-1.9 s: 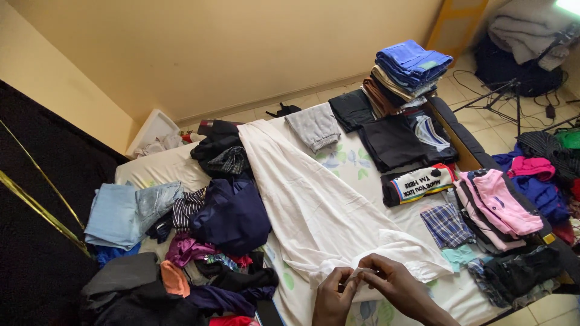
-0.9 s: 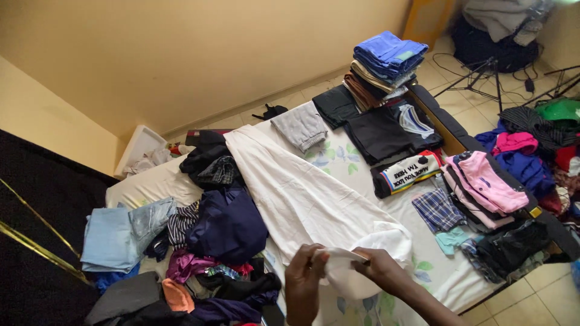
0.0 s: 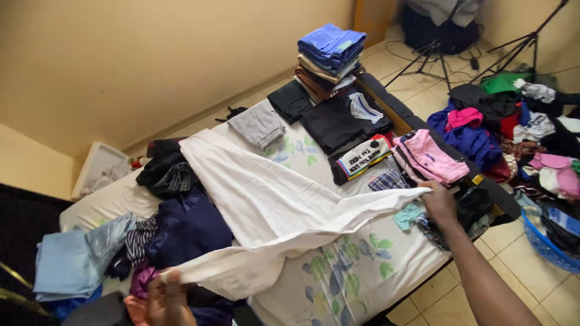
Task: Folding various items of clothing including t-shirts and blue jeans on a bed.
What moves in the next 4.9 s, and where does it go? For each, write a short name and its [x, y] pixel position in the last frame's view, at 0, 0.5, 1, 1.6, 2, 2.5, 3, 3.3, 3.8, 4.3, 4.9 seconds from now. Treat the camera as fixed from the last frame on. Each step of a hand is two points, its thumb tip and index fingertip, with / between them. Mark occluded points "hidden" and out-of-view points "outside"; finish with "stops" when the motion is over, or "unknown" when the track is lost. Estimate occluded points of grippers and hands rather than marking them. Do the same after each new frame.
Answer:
large white cloth: [276, 213] [287, 211] [296, 221] [297, 240] [316, 237] [328, 235] [309, 211] [316, 213] [332, 222] [348, 231] [336, 230]
left hand: [179, 275]/[179, 271] [345, 258]/[343, 249] [352, 289]/[369, 293] [350, 280]/[357, 276] [310, 255]/[313, 253] [343, 272]/[351, 273] [349, 258]/[350, 257] [306, 222]/[311, 215] [246, 203]/[251, 187] [283, 202]/[292, 191] [309, 212]/[319, 203]
right hand: [418, 191]/[419, 183] [340, 262]/[333, 252] [373, 292]/[366, 288] outside outside outside [371, 278]/[362, 278] [389, 276]/[391, 292] [492, 283]/[484, 290] [515, 261]/[498, 256] [381, 300]/[390, 303]

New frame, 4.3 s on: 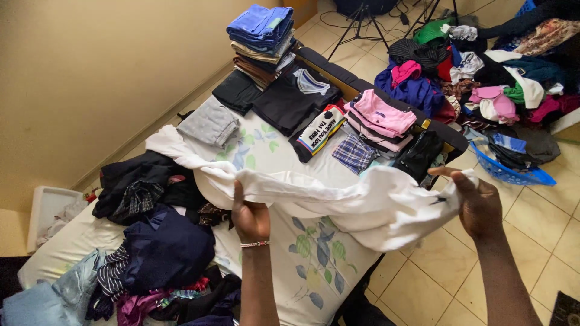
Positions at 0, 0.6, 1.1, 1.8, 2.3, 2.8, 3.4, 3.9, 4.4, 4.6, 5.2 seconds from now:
large white cloth: [304, 195] [297, 199] [315, 207] [320, 210] [319, 213] [322, 212] [323, 216] [316, 212] [320, 217] stops
left hand: [237, 185]/[244, 173] [270, 190]/[278, 180] [259, 188]/[267, 178] [318, 190]/[332, 192] [319, 221]/[348, 228] [283, 199]/[285, 197] [256, 202]/[256, 210] [330, 221]/[322, 224] [317, 244]/[338, 249] [332, 236]/[333, 226] [334, 232]/[352, 241]
right hand: [448, 177]/[436, 178] [349, 248]/[358, 249] [423, 223]/[416, 220] [339, 243]/[357, 248] [351, 237]/[364, 244] [352, 248]/[372, 255] [350, 259]/[370, 261] [345, 240]/[353, 242] [337, 244]/[350, 247] [336, 241]/[349, 244] [345, 235]/[360, 238]

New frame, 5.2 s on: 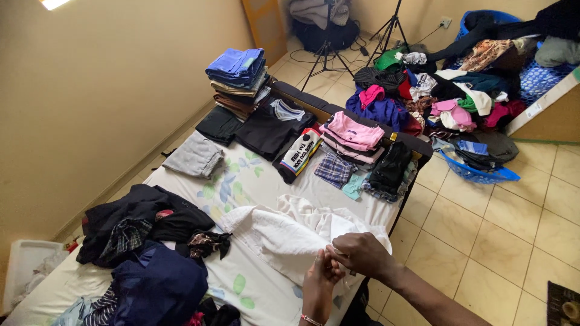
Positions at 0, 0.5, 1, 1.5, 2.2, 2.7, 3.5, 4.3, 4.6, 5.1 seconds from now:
large white cloth: [304, 235] [301, 240] [308, 238] [318, 234] [327, 227] [326, 233] [313, 237] [314, 242] stops
left hand: [318, 250]/[337, 257] [323, 253]/[341, 255] [321, 259]/[335, 259] [337, 257]/[346, 256] [319, 247]/[322, 241] [323, 259]/[334, 254] [304, 252]/[313, 246] [273, 233]/[283, 226] [263, 237]/[267, 229] [259, 234]/[263, 225]
right hand: [328, 251]/[343, 253] [328, 261]/[344, 257] [325, 272]/[336, 266] [341, 273]/[353, 267] [369, 258]/[384, 253] [358, 272]/[364, 263] [331, 280]/[347, 272] [327, 281]/[344, 275] [330, 284]/[347, 278] [332, 281]/[347, 281]

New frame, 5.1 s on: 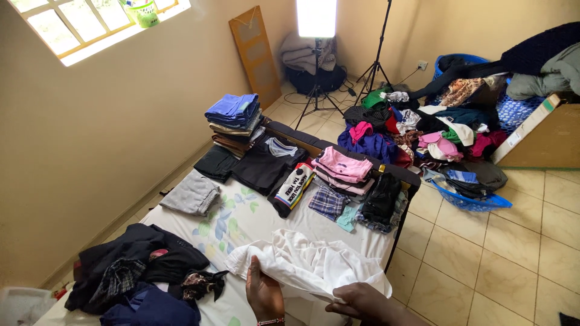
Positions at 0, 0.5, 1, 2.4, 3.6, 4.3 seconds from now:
large white cloth: [310, 266] [301, 274] [308, 268] [319, 269] [313, 273] [320, 271]
left hand: [254, 260]/[259, 251] [328, 266]/[304, 240] [352, 290]/[327, 252] [285, 271]/[292, 287] [289, 250]/[292, 251] [306, 246]/[308, 240]
right hand: [328, 309]/[345, 309] [335, 255]/[335, 250] [338, 264]/[347, 278] [310, 308]/[314, 308] [324, 281]/[326, 275] [350, 223]/[350, 223]

